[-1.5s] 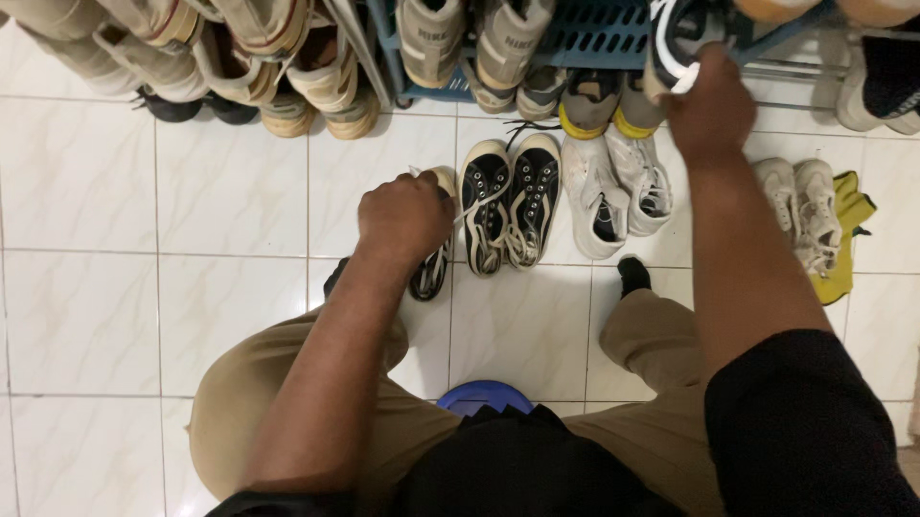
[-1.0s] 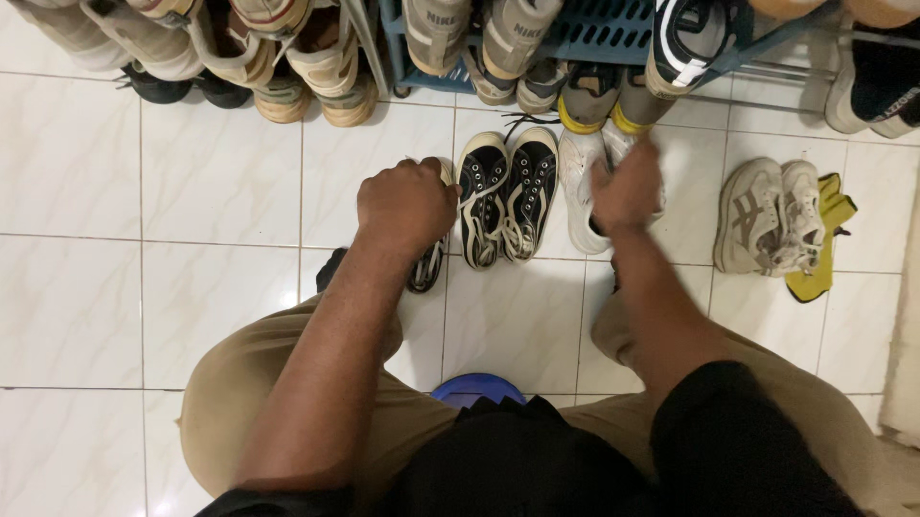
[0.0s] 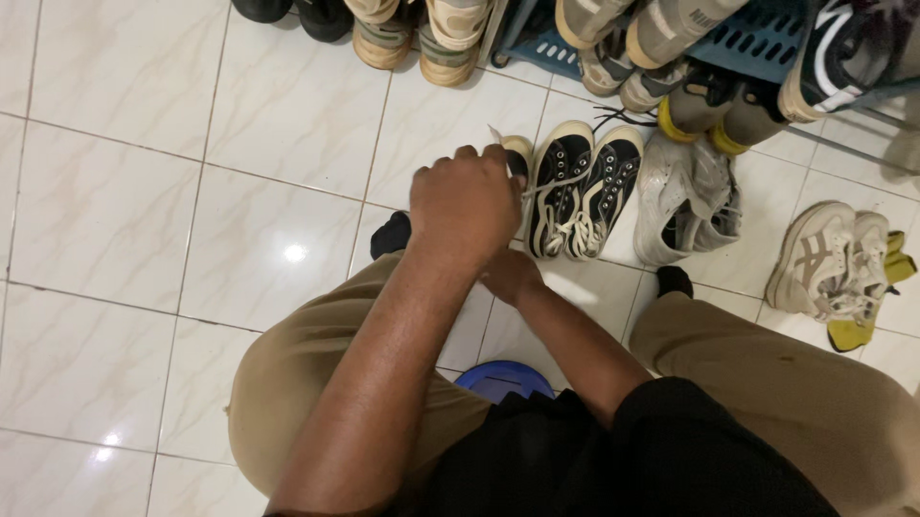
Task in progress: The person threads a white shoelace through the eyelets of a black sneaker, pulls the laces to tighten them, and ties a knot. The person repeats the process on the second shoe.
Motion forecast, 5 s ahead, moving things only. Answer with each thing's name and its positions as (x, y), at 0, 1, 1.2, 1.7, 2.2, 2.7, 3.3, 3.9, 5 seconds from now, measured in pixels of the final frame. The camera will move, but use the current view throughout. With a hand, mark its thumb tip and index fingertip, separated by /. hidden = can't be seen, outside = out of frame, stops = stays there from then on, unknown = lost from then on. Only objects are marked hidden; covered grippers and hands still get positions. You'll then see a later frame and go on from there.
black canvas sneaker with cream toe cap: (510, 201) (589, 232) (588, 228) (629, 244) (758, 226) (644, 203) (651, 227) (580, 218) (697, 262)
white shoelace: (543, 185) (581, 210) (582, 223) (599, 219) (708, 228) (748, 232) (649, 263) (669, 236) (667, 234)
left hand: (517, 180)/(490, 169) (530, 199)/(500, 187) (535, 200)/(503, 186) (570, 222)/(537, 205) (597, 217)/(580, 156) (544, 205)/(531, 177) (556, 219)/(547, 189) (519, 236)/(515, 218) (654, 202)/(655, 210)
right hand: (485, 280)/(490, 266) (557, 272)/(565, 265) (565, 257)/(597, 230) (607, 240)/(615, 224) (678, 260)/(692, 259) (784, 227)/(769, 226) (641, 232)/(663, 243) (688, 214)/(692, 215) (672, 234)/(682, 181)

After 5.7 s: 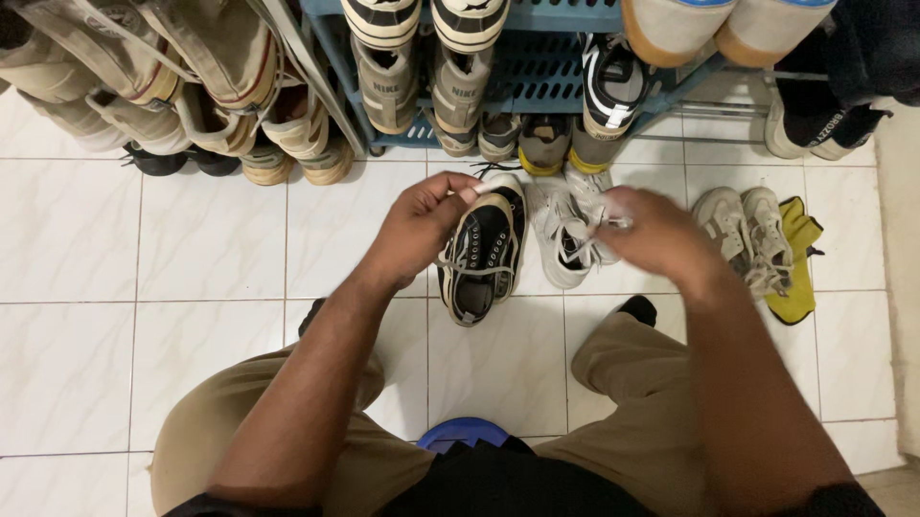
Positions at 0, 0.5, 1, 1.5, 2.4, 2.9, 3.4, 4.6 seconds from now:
white shoelace: (486, 191) (515, 225) (553, 227) (580, 170) (558, 199) (547, 201) (516, 229) (517, 225)
left hand: (471, 193)/(485, 197) (517, 242)/(520, 217) (520, 239)/(504, 257) (485, 194)/(475, 216) (498, 215)/(491, 220) (498, 215)/(496, 221) (518, 234)/(514, 236) (497, 233)/(502, 241)
right hand: (594, 232)/(603, 204) (538, 226)/(538, 224) (599, 224)/(597, 230) (739, 135)/(735, 159) (650, 169)/(675, 133) (629, 198)/(615, 178) (531, 242)/(527, 208) (525, 239)/(521, 205)

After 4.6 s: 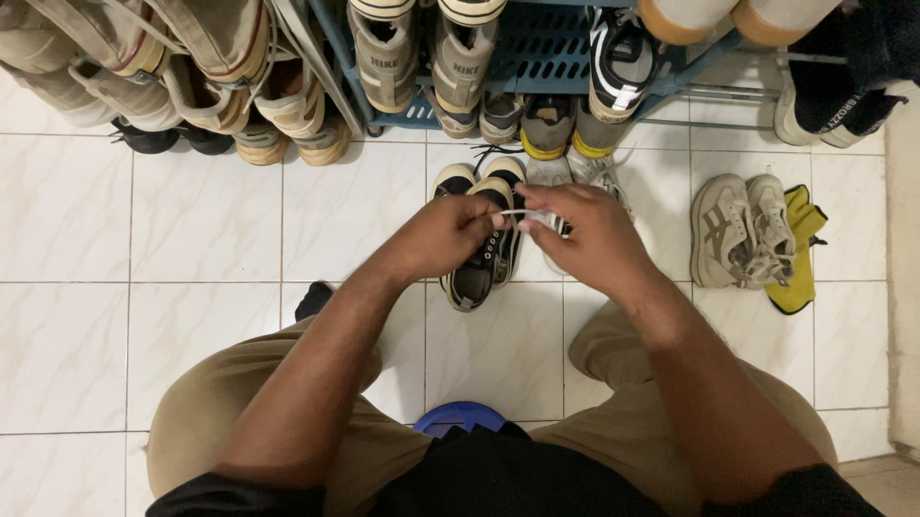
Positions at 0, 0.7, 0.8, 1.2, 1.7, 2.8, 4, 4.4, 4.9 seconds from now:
black canvas sneaker with cream toe cap: (480, 246) (482, 228) (478, 228) (482, 226) (490, 209) (434, 214) (483, 244) (499, 237) (513, 246)
white shoelace: (517, 213) (559, 199) (560, 204) (569, 213) (572, 198) (528, 190) (593, 199) (593, 242) (606, 249)
left hand: (497, 220)/(502, 229) (480, 241)/(467, 228) (484, 237)/(468, 224) (487, 235)/(482, 229) (510, 232)/(498, 220) (487, 237)/(489, 227) (495, 259)/(504, 258) (515, 275)/(513, 279) (513, 282)/(513, 283)
right hand: (526, 227)/(522, 192) (561, 205)/(563, 194) (567, 204)/(563, 196) (567, 211)/(567, 210) (556, 195)/(564, 188) (528, 194)/(535, 179) (709, 99)/(698, 94) (570, 212)/(618, 229) (575, 210)/(621, 229)

